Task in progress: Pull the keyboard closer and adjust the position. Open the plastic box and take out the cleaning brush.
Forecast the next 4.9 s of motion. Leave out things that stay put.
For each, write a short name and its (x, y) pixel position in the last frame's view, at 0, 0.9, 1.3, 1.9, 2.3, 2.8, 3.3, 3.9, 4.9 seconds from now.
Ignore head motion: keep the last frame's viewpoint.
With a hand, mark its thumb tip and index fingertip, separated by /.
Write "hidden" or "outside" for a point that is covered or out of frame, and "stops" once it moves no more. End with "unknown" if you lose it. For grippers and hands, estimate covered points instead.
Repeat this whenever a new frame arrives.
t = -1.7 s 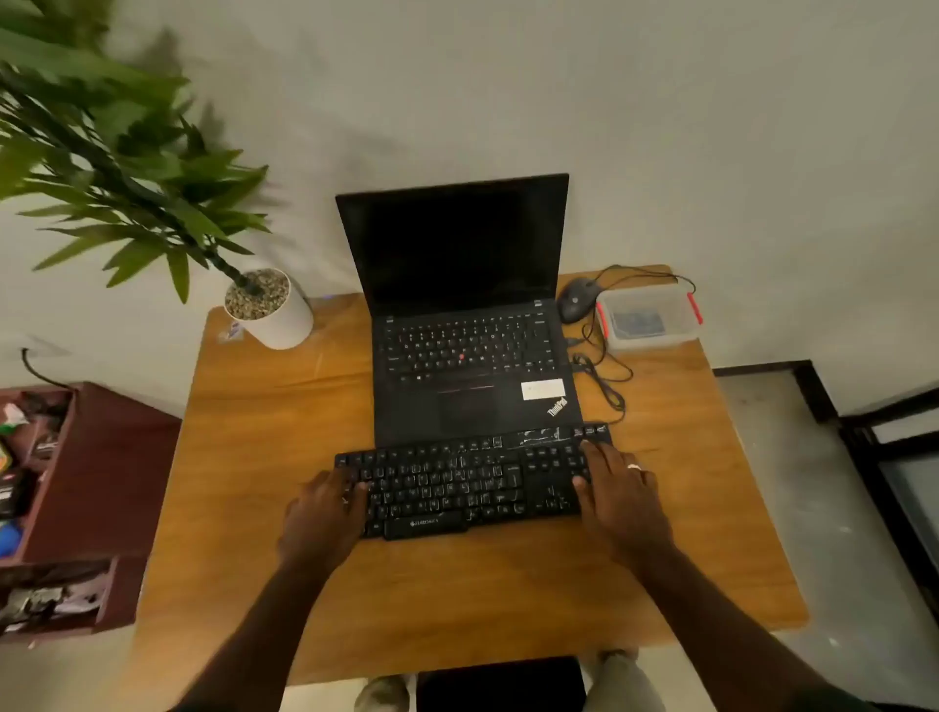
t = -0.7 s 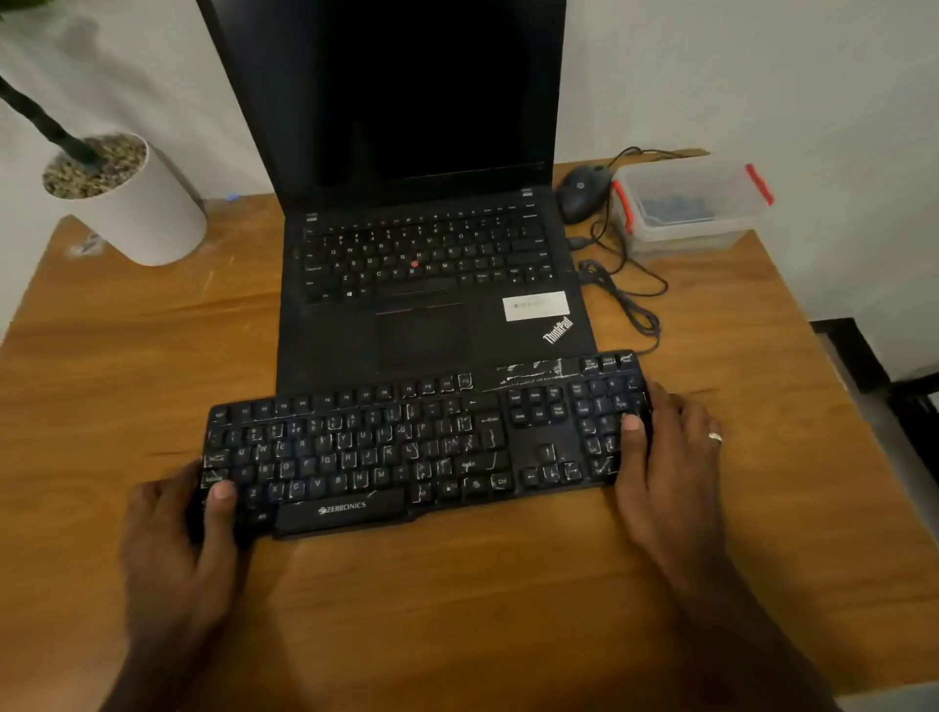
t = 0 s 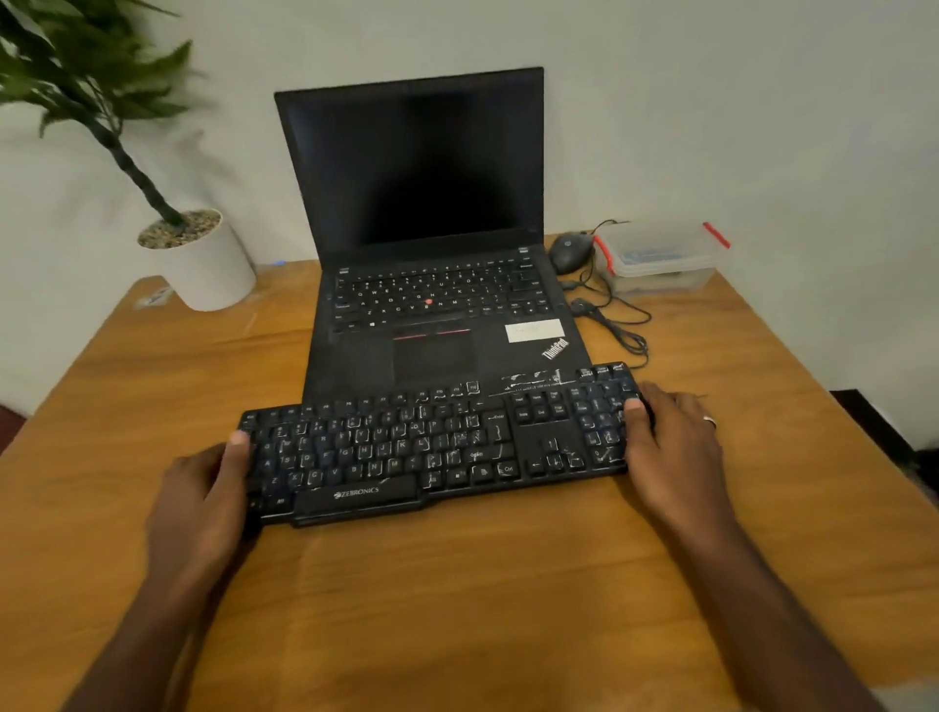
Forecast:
black external keyboard: (440, 443) (431, 607) (422, 605) (534, 557) stops
clear plastic box with red clips: (660, 261) (660, 261) (660, 261) (660, 261) (660, 261) (650, 264) (705, 323) (678, 419) (674, 415)
clear plastic lid: (662, 242) (662, 242) (662, 242) (662, 242) (662, 242) (653, 245) (713, 301) (690, 398) (684, 397)
black cleaning brush: (650, 257) (650, 257) (650, 257) (650, 257) (650, 257) (644, 255) (695, 318) (664, 408) (661, 405)
left hand: (240, 426)/(262, 472) (150, 589)/(186, 632) (174, 584)/(185, 640) (495, 381)/(475, 384) (593, 288)/(580, 307) (605, 282)/(601, 298) (623, 329)/(615, 362) (605, 378)/(609, 410) (585, 376)/(599, 413)
right hand: (633, 398)/(639, 380) (691, 522)/(676, 515) (693, 525)/(678, 511) (679, 412)/(688, 388) (720, 281)/(719, 280) (702, 258)/(718, 266) (799, 317)/(788, 320) (778, 416)/(761, 442) (773, 411)/(779, 388)

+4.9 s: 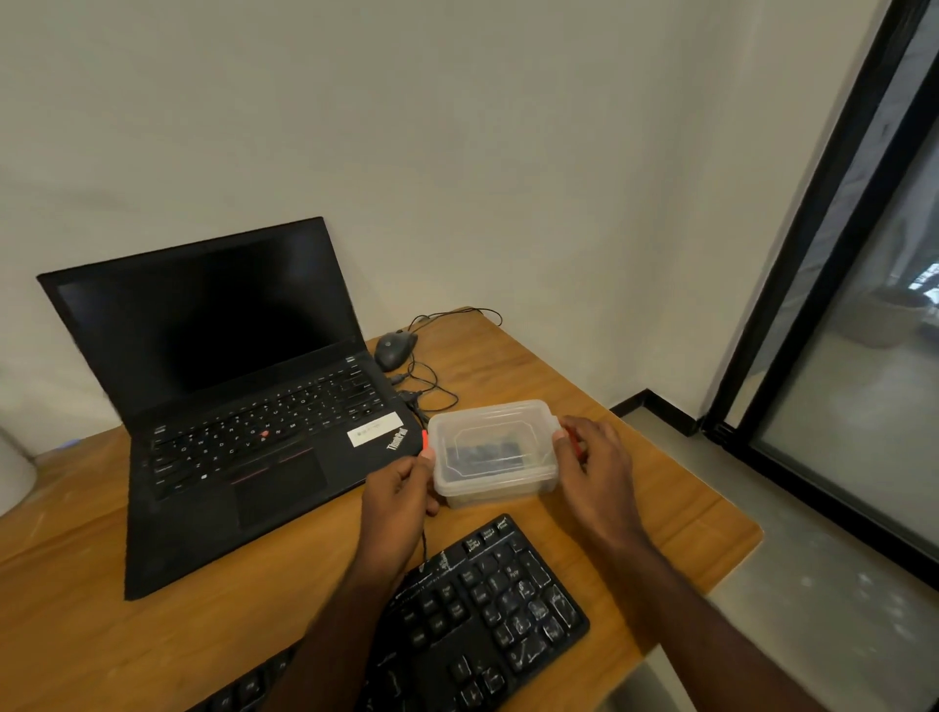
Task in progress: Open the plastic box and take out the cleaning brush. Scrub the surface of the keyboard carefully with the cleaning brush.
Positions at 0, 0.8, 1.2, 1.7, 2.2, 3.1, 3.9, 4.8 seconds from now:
black external keyboard: (425, 639) (425, 639) (425, 639) (425, 639) (425, 639) (425, 639) (337, 694) (319, 615)
clear plastic lid: (494, 445) (492, 443) (494, 419) (478, 382) (471, 393) (484, 379) stops
black cleaning brush: (486, 457) (487, 457) (487, 457) (487, 457) (487, 457) (446, 434) (283, 629) (414, 513)
left hand: (423, 453)/(443, 481) (467, 523)/(449, 453) (474, 503)/(459, 462) (463, 507)/(451, 463) (457, 504)/(442, 461) (317, 543)/(310, 528) outside outside
right hand: (561, 432)/(561, 414) (512, 489)/(518, 430) (529, 431)/(519, 408) (525, 363)/(516, 357) (502, 375)/(497, 367) (434, 468)/(430, 408) (277, 619)/(285, 607) (401, 517)/(412, 491)

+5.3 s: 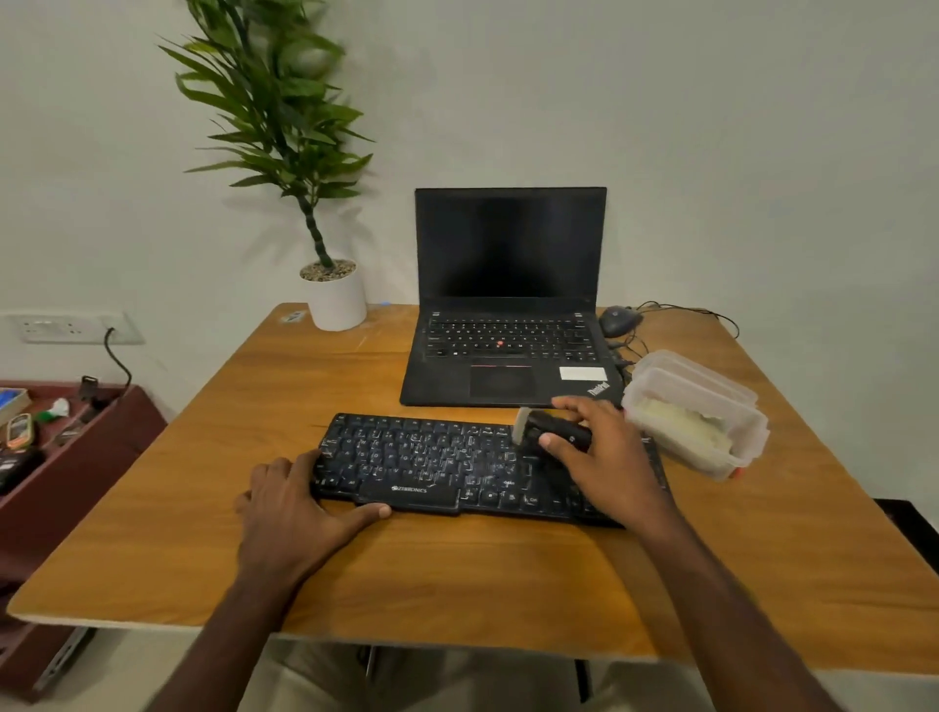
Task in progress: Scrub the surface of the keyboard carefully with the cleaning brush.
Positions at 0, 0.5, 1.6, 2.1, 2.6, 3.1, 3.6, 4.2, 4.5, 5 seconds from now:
black cleaning brush: (550, 433) (460, 413) (341, 379) (345, 379) (373, 383) (378, 381) (379, 390) (409, 384) (418, 391) (449, 392)
left hand: (386, 505)/(321, 457) (380, 502)/(325, 440) (379, 491)/(324, 421) (379, 493)/(324, 422) (381, 493)/(324, 423) (380, 492)/(324, 423) (379, 492)/(323, 423) (379, 492)/(324, 424) (380, 491)/(325, 423) (421, 499)/(390, 426)
right hand: (543, 437)/(552, 403) (442, 422)/(448, 371) (329, 386)/(333, 363) (333, 387)/(335, 364) (362, 392)/(359, 366) (364, 393)/(366, 362) (368, 399)/(371, 374) (394, 388)/(401, 363) (404, 398)/(411, 372) (438, 397)/(446, 378)

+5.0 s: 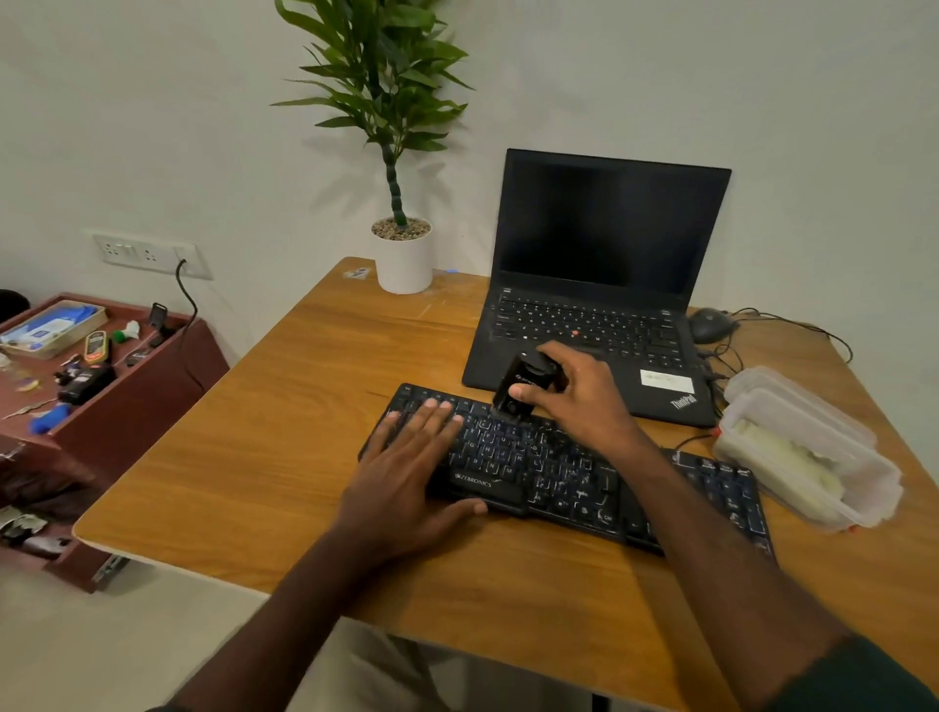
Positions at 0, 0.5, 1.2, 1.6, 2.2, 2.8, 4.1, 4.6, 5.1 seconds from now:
black cleaning brush: (527, 385) (543, 370) (573, 396) (580, 398) (583, 384) (609, 395) (618, 407) (633, 403) (657, 406)
left hand: (485, 498)/(457, 411) (509, 498)/(501, 437) (519, 510)/(513, 480) (520, 512)/(511, 478) (523, 511)/(515, 475) (520, 513)/(512, 476) (520, 511)/(512, 474) (513, 505)/(504, 471) (509, 502)/(500, 468)
right hand: (514, 389)/(524, 368) (533, 371)/(543, 354) (560, 399)/(569, 378) (566, 403)/(571, 375) (570, 390)/(579, 367) (595, 398)/(604, 373) (605, 416)/(605, 385) (621, 411)/(623, 381) (646, 411)/(644, 378)

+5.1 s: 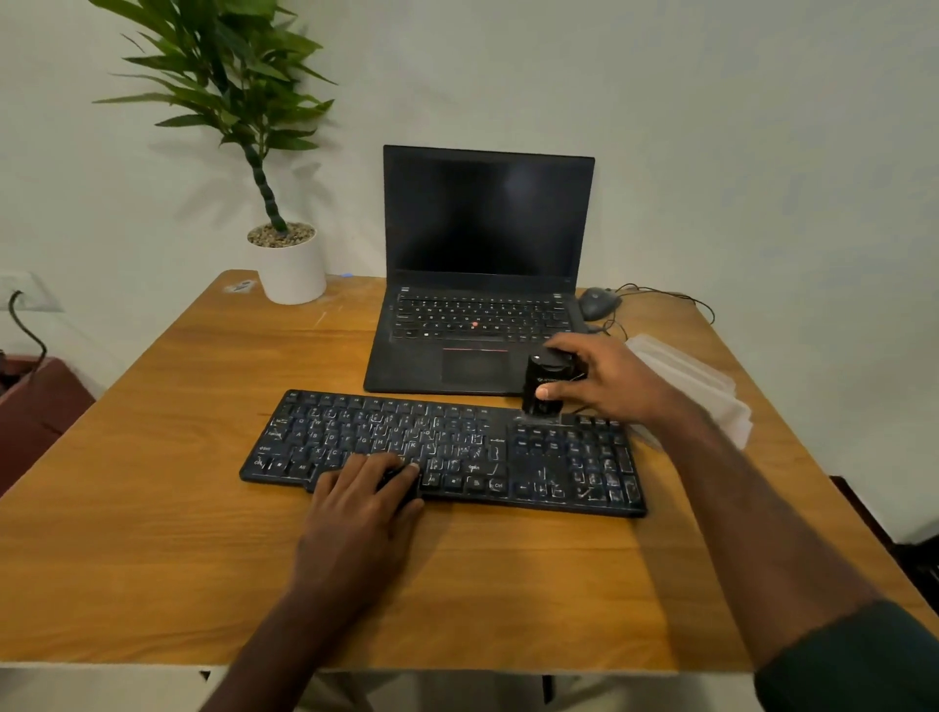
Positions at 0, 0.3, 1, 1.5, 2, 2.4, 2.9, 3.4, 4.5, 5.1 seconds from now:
black cleaning brush: (549, 383) (549, 383) (553, 387) (545, 377) (564, 374) (525, 363) (498, 371) (489, 365) (536, 381) (496, 379)
left hand: (417, 503)/(408, 469) (421, 502)/(409, 469) (497, 505)/(468, 393) (493, 492)/(463, 386) (493, 493)/(464, 385) (492, 494)/(463, 387) (496, 495)/(465, 387) (497, 498)/(465, 390) (495, 494)/(461, 388) (483, 499)/(449, 390)
right hand: (539, 390)/(534, 358) (536, 391)/(539, 367) (541, 397)/(546, 374) (533, 381)/(535, 356) (554, 383)/(554, 357) (513, 368)/(522, 345) (484, 377)/(493, 353) (471, 360)/(493, 346) (525, 388)/(533, 367) (482, 388)/(492, 365)

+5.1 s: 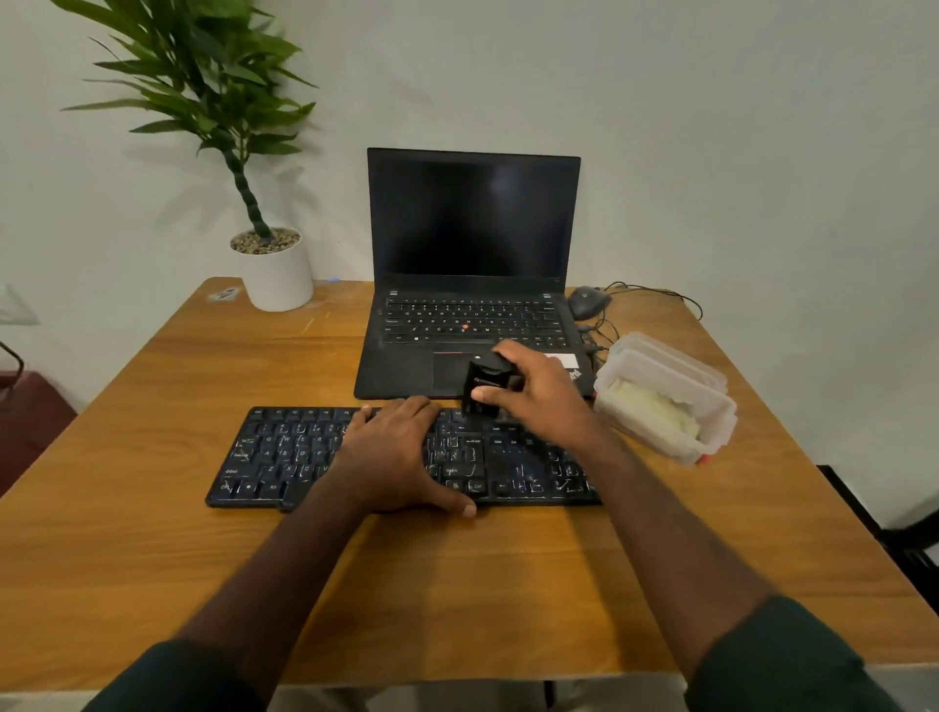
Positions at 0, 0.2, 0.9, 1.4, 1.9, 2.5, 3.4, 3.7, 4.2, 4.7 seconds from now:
black cleaning brush: (489, 385) (491, 369) (523, 384) (530, 366) (531, 377) (484, 387) (483, 375) (538, 382) (555, 386) (562, 386)
left hand: (479, 507)/(440, 397) (464, 511)/(426, 399) (460, 512)/(419, 400) (462, 506)/(408, 422) (459, 504)/(403, 444) stops
right hand: (474, 394)/(483, 370) (483, 380)/(491, 358) (511, 390)/(519, 369) (519, 376)/(525, 355) (520, 377)/(528, 358) (477, 392)/(486, 374) (468, 389)/(471, 356) (527, 394)/(530, 366) (548, 396)/(551, 373) (554, 396)/(555, 372)

